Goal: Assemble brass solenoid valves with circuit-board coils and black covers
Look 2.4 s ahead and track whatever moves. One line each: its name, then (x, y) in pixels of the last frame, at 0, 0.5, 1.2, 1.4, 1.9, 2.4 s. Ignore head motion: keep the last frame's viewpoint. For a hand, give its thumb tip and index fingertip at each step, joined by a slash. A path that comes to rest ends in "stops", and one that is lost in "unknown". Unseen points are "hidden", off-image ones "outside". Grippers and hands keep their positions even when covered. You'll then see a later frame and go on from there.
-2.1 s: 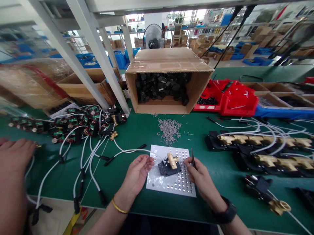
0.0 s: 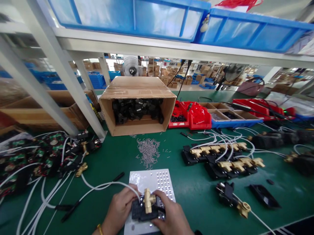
black metal tweezers: hidden hidden (170, 207) (165, 220) (165, 225) (155, 221)
left hand: (134, 197)/(143, 199) (116, 202)/(115, 190) (119, 209)/(120, 205) (122, 217)/(119, 222) (125, 219)/(121, 219) outside/(140, 233)
right hand: (158, 222)/(151, 195) (172, 160)/(170, 157) (161, 209)/(161, 207) (160, 216)/(158, 219) (161, 222)/(155, 212) (152, 219)/(151, 193)

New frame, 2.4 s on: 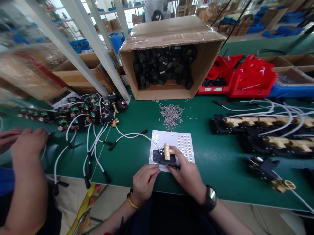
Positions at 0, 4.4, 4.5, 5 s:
brass valve assembly with black housing and white cable: (165, 155) outside stops
brass valve assembly with circuit board and white cable: (269, 174) (269, 174) (277, 179) (238, 183)
black plastic cover: (309, 181) outside outside (307, 180)
black metal tweezers: (174, 167) hidden hidden outside
right hand: (171, 165)/(171, 148) outside outside (311, 191)/outside

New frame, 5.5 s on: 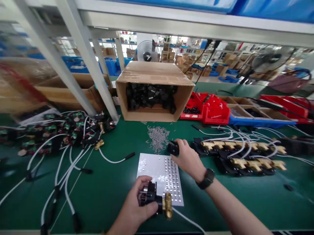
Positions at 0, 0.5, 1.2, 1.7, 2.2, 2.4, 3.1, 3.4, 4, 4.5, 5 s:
brass valve assembly with circuit board and white cable: (155, 199) (150, 177) (164, 180) (158, 176) (157, 176) (157, 175) (158, 176) (158, 176) (160, 174) (160, 175) (153, 175)
black plastic cover: (173, 148) (183, 152) stops
black metal tweezers: hidden hidden hidden (170, 164) (190, 177) (193, 184) (183, 186) (184, 199) (183, 191) (185, 161) (190, 163)
left hand: (158, 202)/(153, 182) (149, 192)/(146, 159) (174, 213)/(155, 160) (165, 198)/(155, 164) (165, 195)/(155, 168) (166, 193)/(154, 167) (167, 196)/(155, 167) (166, 184)/(158, 166) (165, 178)/(160, 166) (166, 182)/(157, 164) (157, 179)/(148, 164)
right hand: (175, 154)/(175, 145) (182, 156)/(190, 145) (169, 167)/(160, 171) (164, 166)/(159, 168) (194, 167)/(184, 175) (180, 181)/(175, 179) (166, 184)/(164, 184) (167, 185)/(164, 181) (168, 179)/(164, 172) (170, 163)/(172, 164) (178, 160)/(179, 160)

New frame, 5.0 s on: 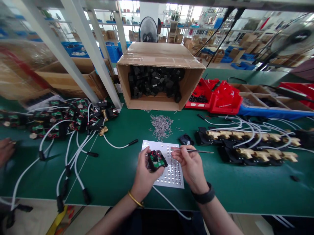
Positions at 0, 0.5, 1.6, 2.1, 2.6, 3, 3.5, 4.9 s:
brass valve assembly with circuit board and white cable: (156, 161) (112, 168) (145, 202) (145, 201) (128, 181) (135, 155) (151, 160) (152, 159)
black metal tweezers: (193, 151) (156, 172) (180, 186) (180, 184) (180, 185) (188, 173) (178, 158) (172, 152)
left hand: (159, 165)/(150, 150) (109, 158)/(115, 155) (144, 227)/(158, 186) (143, 224)/(158, 182) (129, 192)/(136, 172) (139, 167)/(134, 143) (156, 173)/(148, 150) (156, 170)/(150, 150)
right hand: (181, 148)/(181, 148) (155, 161)/(152, 162) (167, 180)/(166, 183) (167, 180)/(166, 185) (167, 181)/(168, 182) (182, 170)/(181, 170) (170, 157)/(170, 158) (164, 152)/(164, 153)

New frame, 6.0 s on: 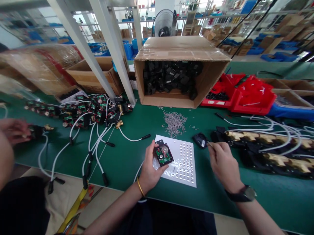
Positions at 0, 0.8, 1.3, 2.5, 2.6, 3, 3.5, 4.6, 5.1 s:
brass valve assembly with circuit board and white cable: (163, 154) (165, 150) (167, 151) (176, 160) (177, 161) (176, 161) (168, 154) (182, 145) (184, 157)
black plastic cover: (200, 140) (209, 160) (203, 156) (187, 161) (189, 161) (182, 164) (171, 154) (182, 152) (182, 163)
left hand: (167, 164)/(153, 142) (168, 158)/(160, 142) (172, 163)/(163, 143) (182, 175)/(176, 148) (182, 175)/(178, 148) (187, 176)/(182, 149) (172, 164)/(165, 142) (161, 155)/(166, 151) (170, 169)/(172, 172)
right hand: (209, 148)/(207, 145) (207, 163)/(211, 151) (200, 156)/(209, 149) (190, 160)/(183, 149) (191, 158)/(183, 149) (186, 161)/(182, 150) unknown

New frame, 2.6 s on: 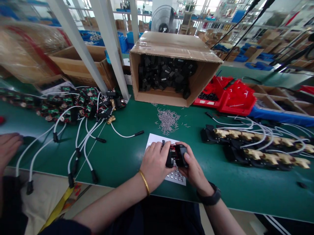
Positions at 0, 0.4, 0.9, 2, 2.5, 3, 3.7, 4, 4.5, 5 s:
brass valve assembly with circuit board and white cable: (170, 156) (169, 157) (161, 149) (174, 142) (176, 153) stops
black plastic cover: (182, 156) (175, 159) (165, 149) (174, 148) (174, 158) stops
black metal tweezers: hidden hidden hidden hidden hidden hidden hidden hidden (198, 149) (192, 152)
left hand: (174, 170)/(171, 144) (179, 170)/(175, 145) (166, 160)/(159, 138) (154, 151)/(160, 147) (163, 164)/(164, 168) (159, 140)/(155, 143) (168, 143)/(166, 143) (170, 146)/(171, 147) (166, 145)/(173, 145) (156, 123)/(157, 123)

